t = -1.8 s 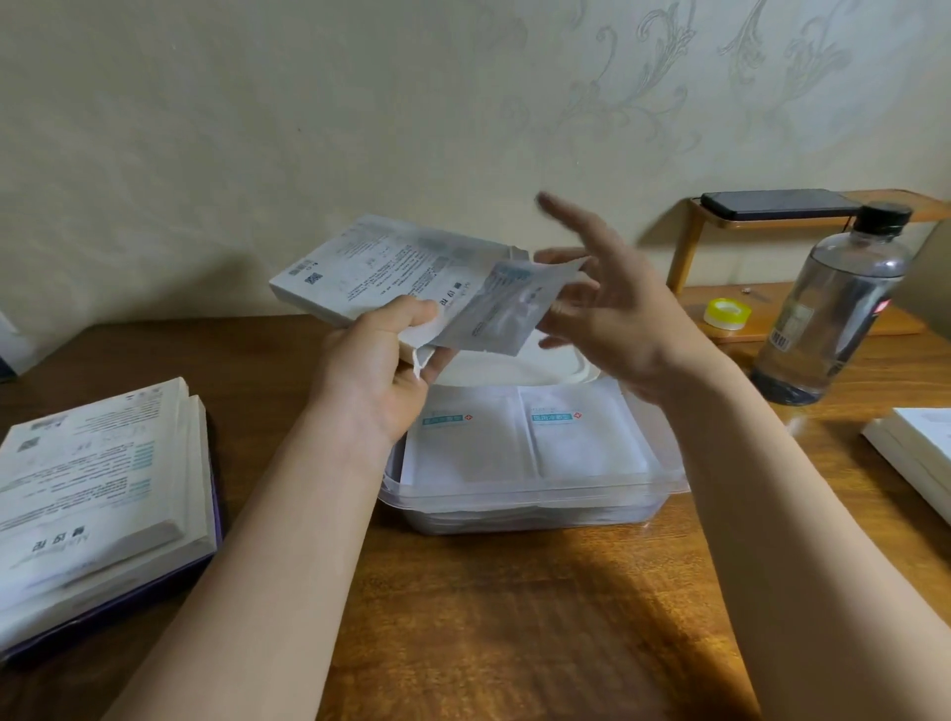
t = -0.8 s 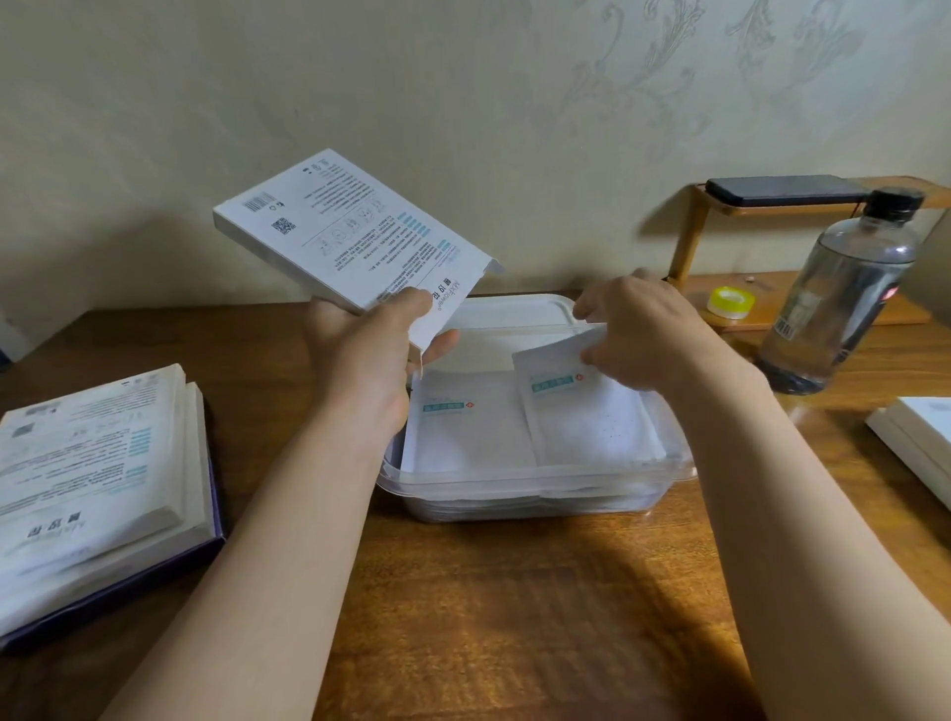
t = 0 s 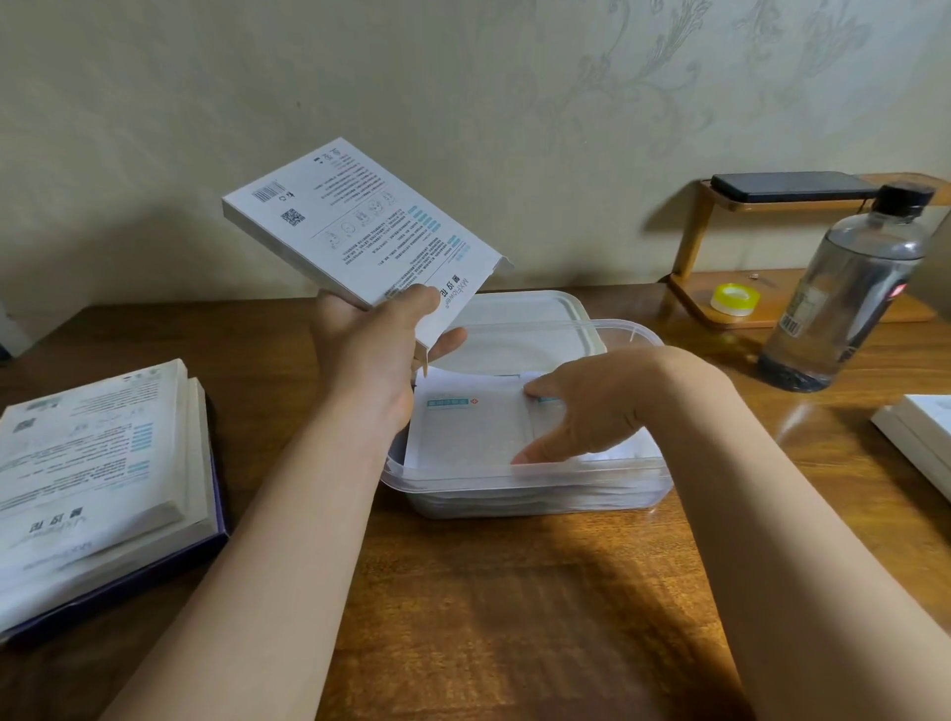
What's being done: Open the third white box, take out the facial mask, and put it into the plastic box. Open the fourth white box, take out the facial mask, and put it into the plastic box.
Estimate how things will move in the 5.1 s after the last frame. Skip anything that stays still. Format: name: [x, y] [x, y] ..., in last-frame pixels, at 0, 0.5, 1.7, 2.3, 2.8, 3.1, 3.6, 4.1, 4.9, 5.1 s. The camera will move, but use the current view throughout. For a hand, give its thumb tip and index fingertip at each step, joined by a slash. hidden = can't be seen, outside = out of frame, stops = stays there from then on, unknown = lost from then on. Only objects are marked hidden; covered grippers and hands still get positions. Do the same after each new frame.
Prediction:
white printed cardboard box: [361, 233] [365, 231] [584, 238] outside outside [939, 417] stops
white printed cardboard box: [86, 459] [86, 459] [86, 459] [86, 459] [86, 459] [86, 459] [86, 459] [37, 483] [290, 297] [422, 275]
left hand: [433, 299]/[405, 255] [435, 299]/[407, 258] [633, 222]/[651, 213] outside outside outside [68, 420]/[94, 399] outside [246, 371]/[250, 299] [399, 338]/[393, 275]
right hand: [508, 461]/[524, 394] [540, 472]/[531, 385] [781, 196]/[754, 202] outside outside outside [250, 376]/[280, 400] [116, 487]/[107, 498] [393, 338]/[343, 299] [496, 326]/[449, 285]

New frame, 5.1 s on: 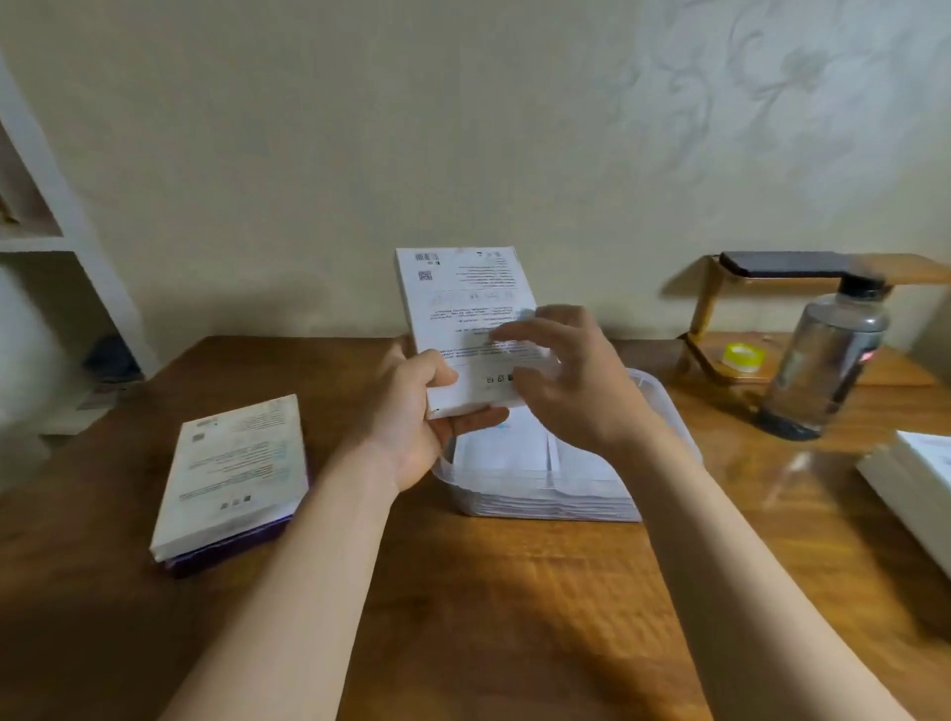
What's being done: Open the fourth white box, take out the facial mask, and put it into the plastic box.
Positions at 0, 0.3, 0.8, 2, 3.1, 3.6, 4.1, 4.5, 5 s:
white printed cardboard box: [473, 327] [480, 330] [492, 337] [487, 338] [485, 342] [481, 338] [454, 296] stops
left hand: [456, 371]/[454, 327] [483, 360]/[484, 326] [497, 362]/[490, 331] [498, 368]/[501, 337] [495, 358]/[494, 328] [488, 356]/[489, 327] [494, 351]/[478, 295] [494, 342]/[477, 290] [497, 350]/[487, 299]
right hand: [524, 367]/[492, 336] [527, 361]/[510, 348] [518, 362]/[515, 360] [520, 363]/[512, 364] [512, 368]/[509, 359] [528, 350]/[528, 358] [536, 311]/[547, 339] [527, 330]/[534, 324] [516, 342]/[525, 323]

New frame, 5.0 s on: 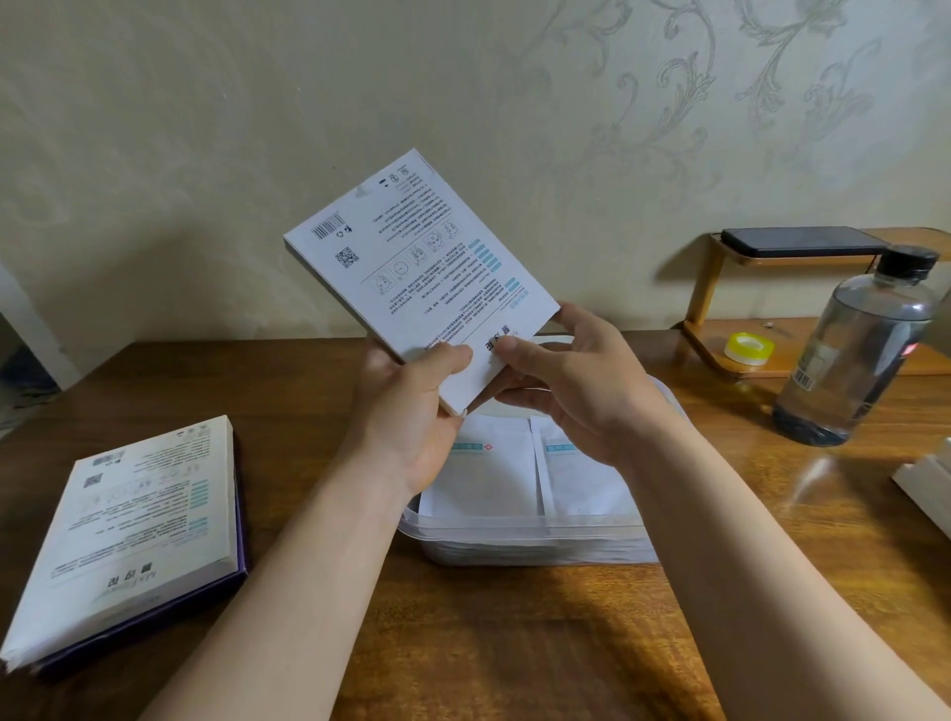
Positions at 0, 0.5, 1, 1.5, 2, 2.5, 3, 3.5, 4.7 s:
white printed cardboard box: [423, 278] [421, 283] [430, 285] [467, 315] [481, 331] [444, 309] [408, 305] [386, 303] [468, 321]
left hand: [471, 358]/[456, 294] [464, 352]/[452, 290] [468, 352]/[458, 291] [449, 313]/[482, 316] [459, 334]/[466, 322] [449, 326]/[443, 300] [438, 324]/[436, 300] [444, 325]/[430, 298] [434, 347]/[433, 312]
right hand: [495, 348]/[506, 321] [514, 355]/[492, 316] [524, 338]/[510, 322] [538, 338]/[537, 297] [577, 293]/[562, 303] [535, 305]/[551, 266] [443, 372]/[462, 377] [440, 358]/[450, 348] [604, 321]/[575, 317]

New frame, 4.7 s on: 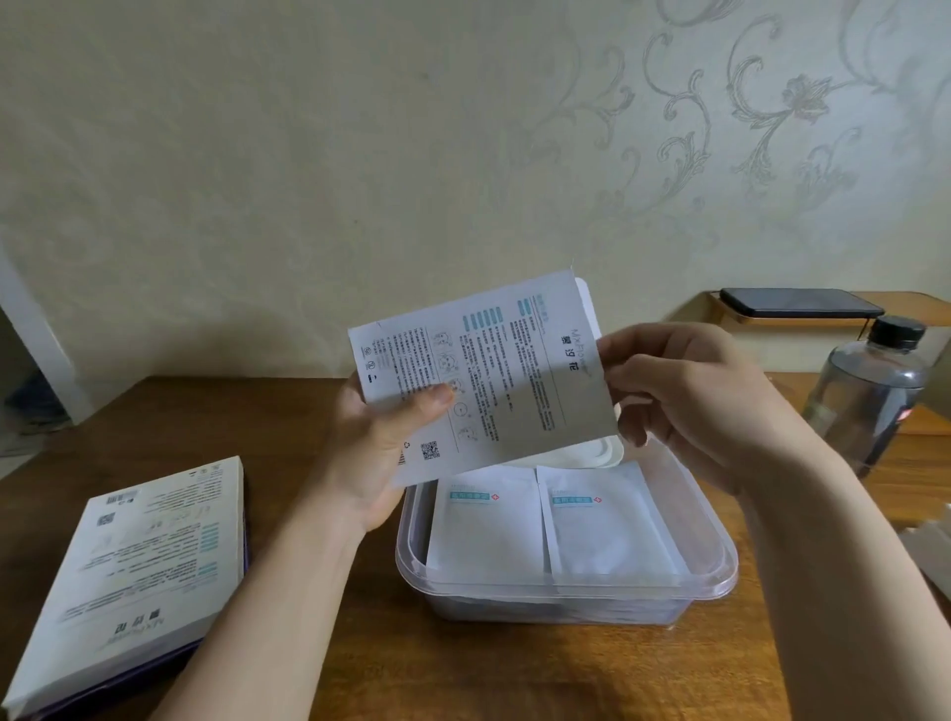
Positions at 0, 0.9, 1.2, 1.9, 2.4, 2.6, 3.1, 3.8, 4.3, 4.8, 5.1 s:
white printed cardboard box: [481, 378] [493, 415] [497, 412] [487, 402] [473, 392] [471, 395] [434, 373] [405, 354] [410, 359] stops
white facial mask sachet: hidden hidden hidden hidden [591, 372] [595, 365] [625, 339] [559, 375] [517, 464] [489, 495] [486, 500]
left hand: [448, 402]/[448, 367] [462, 425]/[464, 385] [466, 424]/[467, 383] [449, 420]/[455, 383] [440, 414]/[441, 380] [437, 415]/[436, 381] [410, 394]/[399, 366] [394, 374]/[373, 362] [401, 374]/[375, 363] stops
right hand: [611, 382]/[583, 377] [566, 415]/[566, 438] [569, 412]/[569, 426] [567, 399]/[598, 415] [580, 342]/[603, 371] [604, 328]/[616, 352] [662, 322]/[677, 319] [612, 401]/[595, 365] [552, 426]/[541, 428] [538, 478]/[518, 427] [517, 473]/[503, 428]

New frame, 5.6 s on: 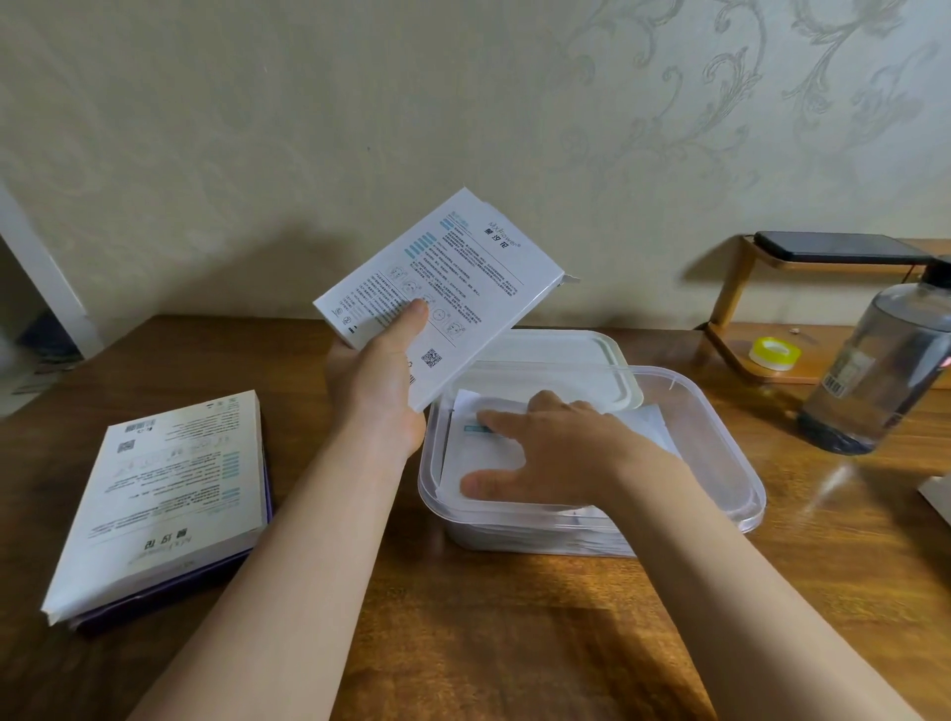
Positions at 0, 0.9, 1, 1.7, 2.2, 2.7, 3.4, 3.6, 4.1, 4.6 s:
white printed cardboard box: [440, 294] [520, 283] [531, 294] [534, 274] [486, 284] [480, 293] [470, 295] [454, 291] [445, 297] [442, 296]
white facial mask sachet: hidden hidden hidden hidden hidden [598, 322] [598, 322] [598, 308] [595, 284] [652, 286]
left hand: [427, 308]/[400, 299] [488, 308]/[475, 284] [507, 320]/[483, 290] [494, 304]/[495, 280] [476, 307]/[472, 278] [474, 304]/[457, 274] [473, 310]/[459, 282] [455, 303]/[444, 279] [441, 305]/[429, 285] [447, 312]/[422, 283]
right hand: [459, 480]/[474, 414] [661, 335]/[590, 329] [677, 290]/[617, 278] [599, 286]/[616, 271] [639, 266]/[660, 256] [593, 327]/[600, 314] [604, 312]/[617, 301] [633, 299]/[646, 265] [642, 273]/[632, 260] [747, 221]/[748, 223]

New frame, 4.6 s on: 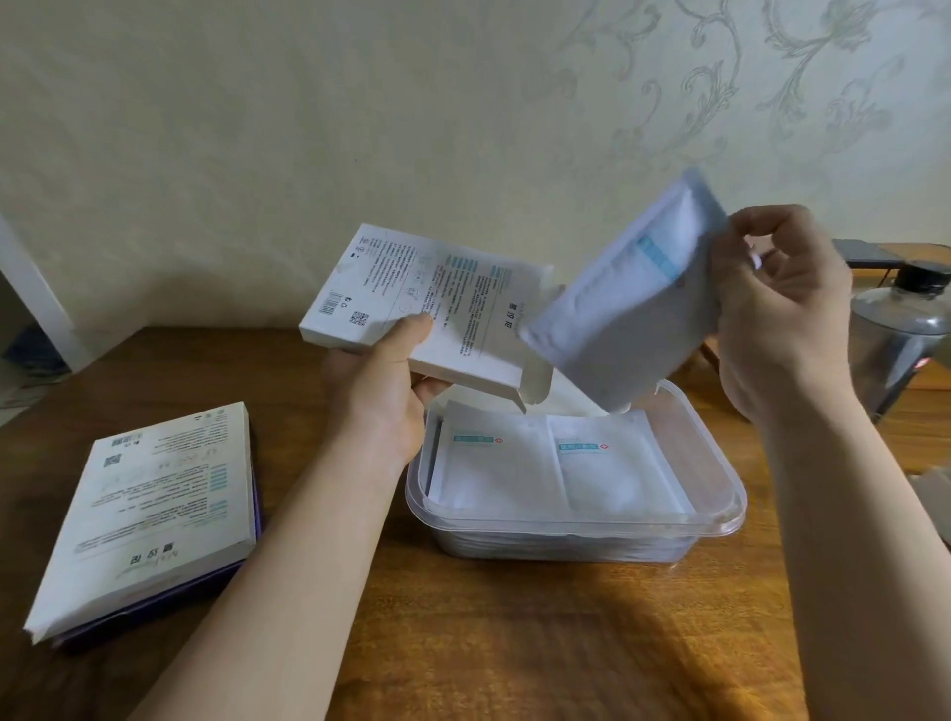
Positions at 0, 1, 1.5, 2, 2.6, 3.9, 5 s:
white printed cardboard box: [428, 306] [424, 316] [425, 316] [427, 317] [440, 306] [476, 300] [447, 307]
white facial mask sachet: [632, 294] [618, 462] stops
left hand: [433, 322]/[407, 293] [427, 327]/[402, 301] [428, 326]/[402, 300] [430, 329]/[405, 303] [443, 322]/[420, 288] [468, 320]/[448, 284] [444, 317]/[428, 293]
right hand: [720, 230]/[721, 232] [569, 485]/[550, 402] [566, 513]/[557, 431] [536, 516]/[550, 447] [570, 340]/[566, 327] [575, 320]/[567, 315] [590, 294]/[620, 311]

